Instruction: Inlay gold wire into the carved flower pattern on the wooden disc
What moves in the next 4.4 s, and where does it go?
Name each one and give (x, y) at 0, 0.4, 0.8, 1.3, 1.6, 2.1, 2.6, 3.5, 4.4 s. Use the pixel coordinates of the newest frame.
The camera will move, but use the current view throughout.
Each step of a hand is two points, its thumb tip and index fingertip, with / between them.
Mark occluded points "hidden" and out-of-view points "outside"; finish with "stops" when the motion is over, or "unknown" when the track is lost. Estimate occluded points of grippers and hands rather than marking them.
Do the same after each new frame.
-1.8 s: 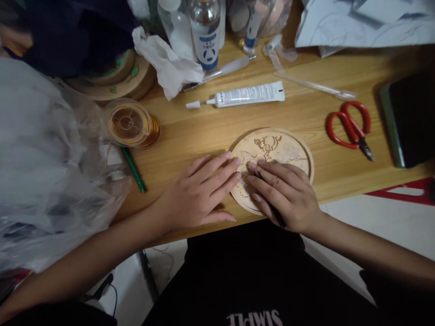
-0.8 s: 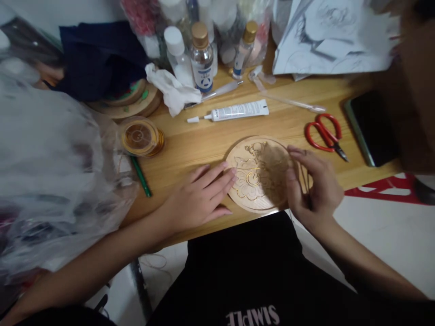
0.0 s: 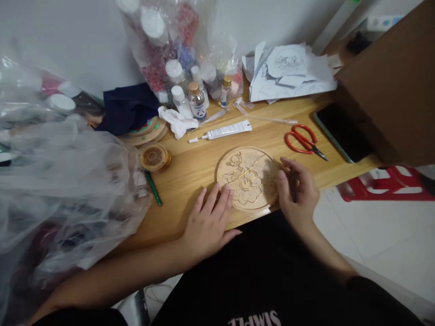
black tweezers: (293, 181) (269, 200) (262, 193) (251, 194) (249, 193) (247, 193) (246, 195) (243, 199) (249, 190)
strand of gold wire: (256, 163) (256, 163) (256, 163) (256, 163) (256, 163) (254, 163) (254, 162) (246, 159) (249, 159)
left hand: (245, 228)/(232, 193) (239, 222)/(232, 191) (237, 221)/(232, 192) (232, 217)/(232, 193) (234, 218)/(232, 195) (231, 215)/(232, 195) stops
right hand: (279, 176)/(284, 162) (243, 193)/(246, 187) (239, 188)/(239, 186) (231, 190)/(232, 182) (232, 187)/(231, 180) (230, 186)/(229, 181) (229, 188)/(229, 181) (230, 191)/(225, 190) (233, 188)/(232, 184)

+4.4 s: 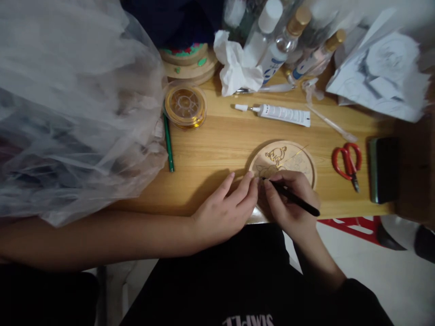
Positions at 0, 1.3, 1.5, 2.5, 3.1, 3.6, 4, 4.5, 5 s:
black tweezers: (291, 197) (297, 196) (300, 198) (293, 196) (295, 199) (291, 198) (290, 200) (298, 200) (320, 201)
strand of gold wire: (289, 158) (281, 136) (280, 137) (280, 137) (280, 136) stops
right hand: (266, 185)/(270, 181) (269, 189)/(272, 187) (272, 188)/(277, 189) (266, 186)/(270, 187) (266, 191)/(271, 192) (265, 189)/(267, 193) (266, 190)/(262, 192) (271, 189)/(271, 195) (283, 191)/(290, 194)

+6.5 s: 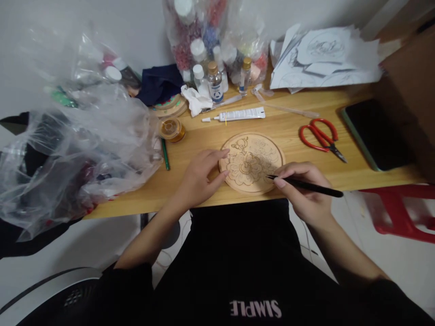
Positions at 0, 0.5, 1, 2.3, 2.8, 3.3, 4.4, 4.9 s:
black tweezers: (306, 186) (293, 205) (288, 213) (320, 161) (316, 162) (295, 117) (281, 122) (274, 125)
left hand: (228, 171)/(231, 155) (248, 184)/(254, 193) (249, 191)/(244, 201) (178, 217)/(177, 215) unknown
right hand: (273, 180)/(280, 178) (261, 202)/(264, 194) (257, 213)/(256, 209) (295, 153)/(306, 153) (290, 154)/(302, 155) (256, 131)/(258, 128) (256, 134)/(257, 133) (252, 138)/(251, 135)

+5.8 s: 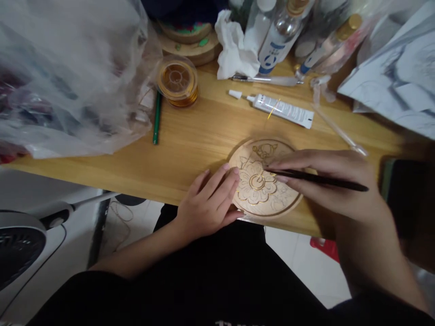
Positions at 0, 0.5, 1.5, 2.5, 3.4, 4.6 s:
black tweezers: (317, 178) (277, 166) (288, 164) (268, 189) (260, 193) (325, 189)
strand of gold wire: (268, 120) (267, 121) (264, 136) (267, 136) (262, 133) (220, 154)
left hand: (249, 214)/(238, 178) (249, 213)/(239, 178) (245, 211)/(239, 177) (246, 210)/(240, 177) (245, 211)/(239, 178) (239, 211)/(238, 180)
right hand: (278, 182)/(272, 168) (258, 176)/(243, 176) (256, 171)/(252, 162) (247, 182)/(243, 171) (246, 185)/(240, 173) (297, 175)/(298, 169)

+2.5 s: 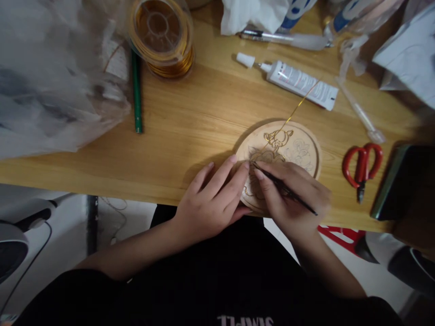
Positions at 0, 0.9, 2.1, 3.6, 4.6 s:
round wooden disc with flower pattern: (278, 168) (278, 168) (271, 171) (256, 187) (255, 187)
black tweezers: (285, 188) (277, 193) (349, 185) (296, 153) (295, 167)
strand of gold wire: (287, 121) (282, 118) (225, 145) (250, 137) (264, 141)
left hand: (256, 210)/(249, 172) (254, 210)/(247, 173) (246, 208)/(246, 175) (221, 199)/(234, 176) (218, 200)/(238, 172)
right hand: (258, 178)/(256, 168) (257, 182)/(252, 170) (317, 170)/(317, 162) (267, 168)/(251, 163) (263, 168)/(252, 162)

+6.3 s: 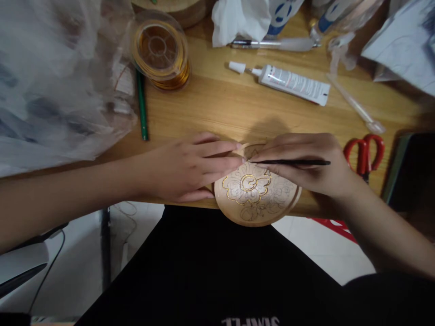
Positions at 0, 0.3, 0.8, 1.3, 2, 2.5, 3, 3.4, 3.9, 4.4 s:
round wooden disc with flower pattern: (258, 185) (258, 185) (257, 183) (257, 182) (257, 185) (264, 180) (267, 178) (272, 179) (272, 178) (269, 174)
black tweezers: (290, 162) (291, 159) (290, 158) (290, 164) (291, 169) (293, 173) (319, 186) (325, 199) (298, 186) (282, 181)
left hand: (219, 195)/(236, 169) (220, 192)/(238, 167) (218, 192)/(237, 169) (219, 191)/(238, 169) (223, 198)/(238, 171) (234, 208)/(240, 171) (240, 216)/(243, 174) (239, 186)/(255, 156) (248, 199)/(248, 168) (247, 192)/(243, 167)
right hand: (262, 170)/(250, 166) (265, 169)/(250, 165) (260, 168)/(250, 164) (258, 168)/(250, 165) (260, 166)/(254, 161) (262, 167)/(255, 162) (278, 174)/(274, 166) (281, 184)/(281, 178) (265, 175)/(264, 167) (254, 169)/(250, 164)

